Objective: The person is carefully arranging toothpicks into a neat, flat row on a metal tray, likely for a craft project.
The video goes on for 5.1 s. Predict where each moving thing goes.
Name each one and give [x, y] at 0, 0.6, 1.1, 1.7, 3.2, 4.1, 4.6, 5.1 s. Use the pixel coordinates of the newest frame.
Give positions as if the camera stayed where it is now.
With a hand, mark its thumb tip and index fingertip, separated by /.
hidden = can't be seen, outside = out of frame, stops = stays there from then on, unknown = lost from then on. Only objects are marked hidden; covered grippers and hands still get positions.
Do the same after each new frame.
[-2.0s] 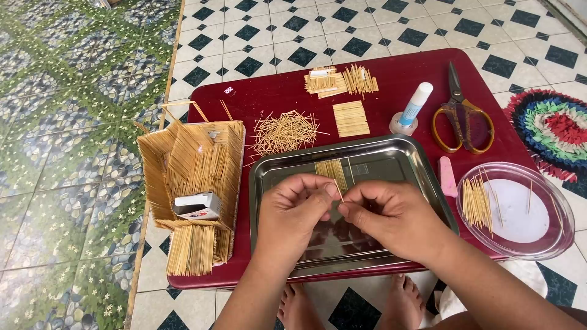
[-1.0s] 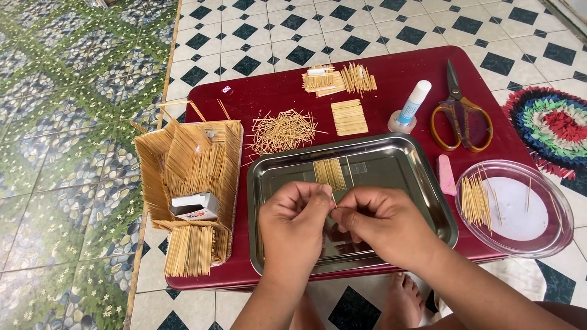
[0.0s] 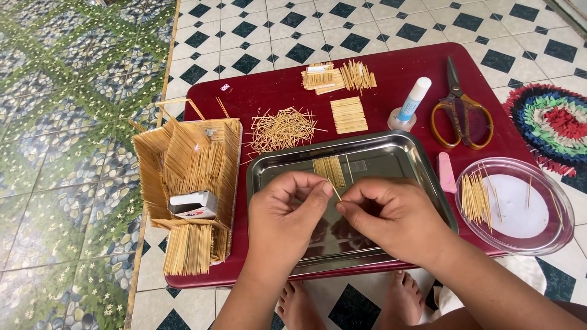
wooden toothpick: [335, 191] [332, 197] [345, 187] [338, 205] [339, 205] [336, 197] [347, 187] [353, 198]
left hand: [329, 188]/[328, 187] [323, 200]/[322, 203] [337, 209]/[342, 226] [334, 198]/[329, 202] [338, 200]/[334, 194] [338, 199]/[333, 200] [342, 202]/[342, 208] [353, 210]/[355, 218]
right hand: [340, 207]/[347, 218] [340, 215]/[345, 225] [352, 209]/[349, 218] [344, 222]/[345, 231] [343, 218]/[348, 229] [347, 212]/[349, 218] [350, 197]/[344, 174] [353, 188]/[350, 196]

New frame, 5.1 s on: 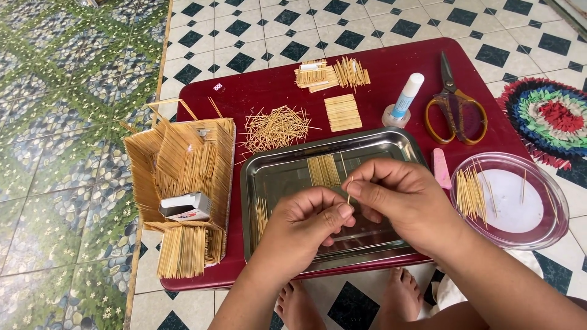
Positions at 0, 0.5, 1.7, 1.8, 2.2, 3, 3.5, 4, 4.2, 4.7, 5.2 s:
wooden toothpick: [349, 196] [331, 192] [328, 199] [328, 199] [339, 181] [337, 167] stops
left hand: [349, 209]/[351, 216] [332, 195]/[336, 201] [330, 191]/[329, 194] [329, 190]/[326, 191] [333, 177]/[338, 188] [330, 191]/[331, 165] [334, 197]/[334, 165] [333, 202]/[335, 168] [332, 202]/[334, 169] [332, 202]/[333, 169] [330, 202]/[334, 173]
right hand: [348, 187]/[346, 194] [340, 229]/[332, 163] [330, 217]/[339, 193] [333, 209]/[337, 200] [347, 188]/[356, 184] [345, 175]/[345, 176] [345, 179]/[345, 178] [345, 181]/[347, 180] stops

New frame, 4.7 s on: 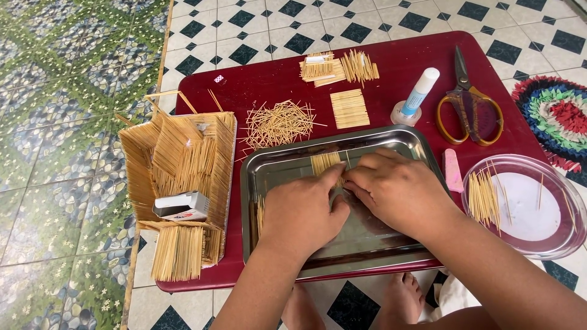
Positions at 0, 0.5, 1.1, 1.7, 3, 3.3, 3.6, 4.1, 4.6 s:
left hand: [337, 203]/[339, 167] [335, 202]/[340, 172] [333, 201]/[339, 171] [333, 207]/[343, 183] [334, 210]/[343, 186] stops
right hand: [350, 183]/[354, 181] [349, 182]/[354, 183] [368, 172]/[344, 155] [372, 167]/[342, 161] [368, 173]/[347, 164] [370, 175]/[348, 168] [370, 175]/[348, 169] [370, 176]/[351, 175] [371, 172]/[348, 161]

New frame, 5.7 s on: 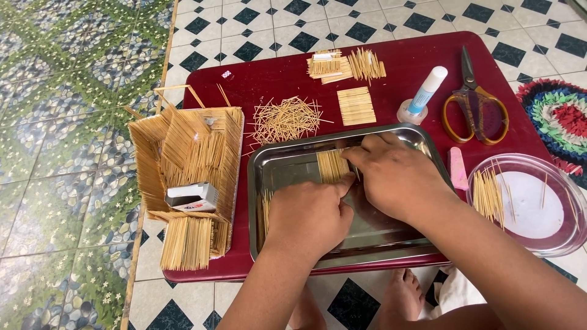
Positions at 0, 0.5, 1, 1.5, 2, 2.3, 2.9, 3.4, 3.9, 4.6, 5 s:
pair of wooden toothpicks: hidden hidden hidden hidden hidden hidden hidden hidden [273, 205] [341, 182] [340, 184]
left hand: [340, 209]/[349, 188] [340, 207]/[346, 194] [338, 209]/[340, 207] [332, 190]/[341, 161] [331, 188]/[341, 162] [332, 188]/[342, 162] [278, 202]/[263, 214] [265, 234]/[266, 230] [277, 231]/[271, 238] [342, 213]/[343, 217] [341, 214]/[344, 213]
right hand: [373, 167]/[350, 160] [372, 172]/[354, 169] [372, 179]/[354, 178] [376, 186]/[359, 181] [375, 197]/[355, 188] [376, 193]/[354, 185] [379, 178]/[355, 155] [380, 179]/[362, 157] [383, 175]/[364, 157] [348, 177]/[336, 179] [347, 181]/[343, 194]

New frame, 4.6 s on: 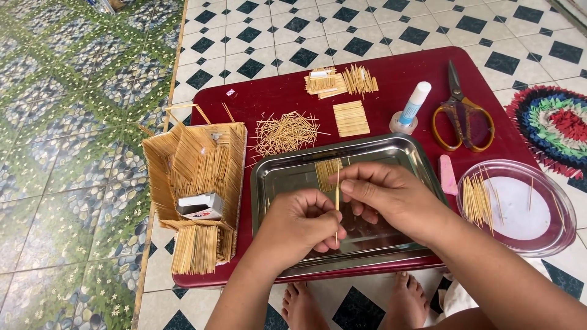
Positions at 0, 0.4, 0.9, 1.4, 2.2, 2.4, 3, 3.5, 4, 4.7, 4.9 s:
pair of wooden toothpicks: [338, 190] [336, 192] [362, 173] [359, 178] [329, 201] [330, 201] [338, 196] [347, 188] [345, 189] [341, 196] [341, 196]
wooden toothpick: [337, 225] [335, 224] [314, 207] [288, 219] hidden hidden hidden hidden hidden hidden hidden
left hand: [339, 218]/[340, 222] [337, 219]/[340, 218] [309, 219]/[313, 223] [278, 233]/[266, 237] [338, 194]/[338, 197] [338, 194]/[340, 192] [343, 195]/[344, 189] [308, 183]/[322, 183] [334, 189]/[332, 188] [346, 202]/[347, 201] [346, 199]/[346, 200]
right hand: [344, 185]/[333, 187] [342, 189]/[339, 201] [376, 150]/[370, 162] [371, 157]/[367, 165] [361, 168]/[345, 162] [359, 171]/[345, 164] [341, 233]/[331, 164] [347, 217]/[339, 163] [346, 221]/[339, 165] [344, 226]/[333, 171] [345, 226]/[334, 173]

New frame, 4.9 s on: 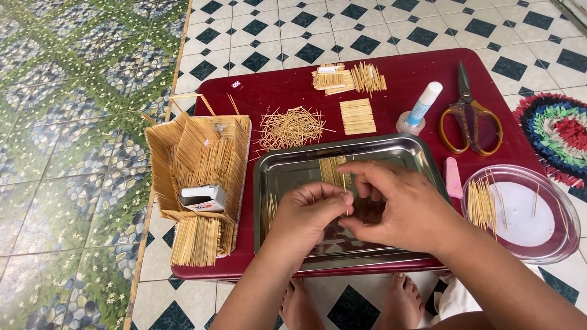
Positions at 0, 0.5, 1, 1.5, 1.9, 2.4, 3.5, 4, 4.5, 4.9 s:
pair of wooden toothpicks: [346, 194] [346, 194] [346, 192] [333, 187] [344, 196] [345, 196] [344, 187] [341, 195] [343, 197] [344, 186]
left hand: [351, 198]/[351, 198] [352, 199]/[351, 201] [350, 196]/[351, 197] [339, 184]/[337, 194] [350, 199]/[348, 198] [350, 199]/[350, 201] [345, 198]/[346, 197] [347, 198]/[343, 203] stops
right hand: [348, 224]/[340, 170] [349, 222]/[341, 170] [349, 223]/[342, 167] [349, 214]/[350, 209] [350, 223]/[340, 171] [349, 227]/[342, 172] [354, 197]/[343, 170] [351, 226]/[341, 159] [349, 224]/[340, 175] [355, 207]/[347, 165]

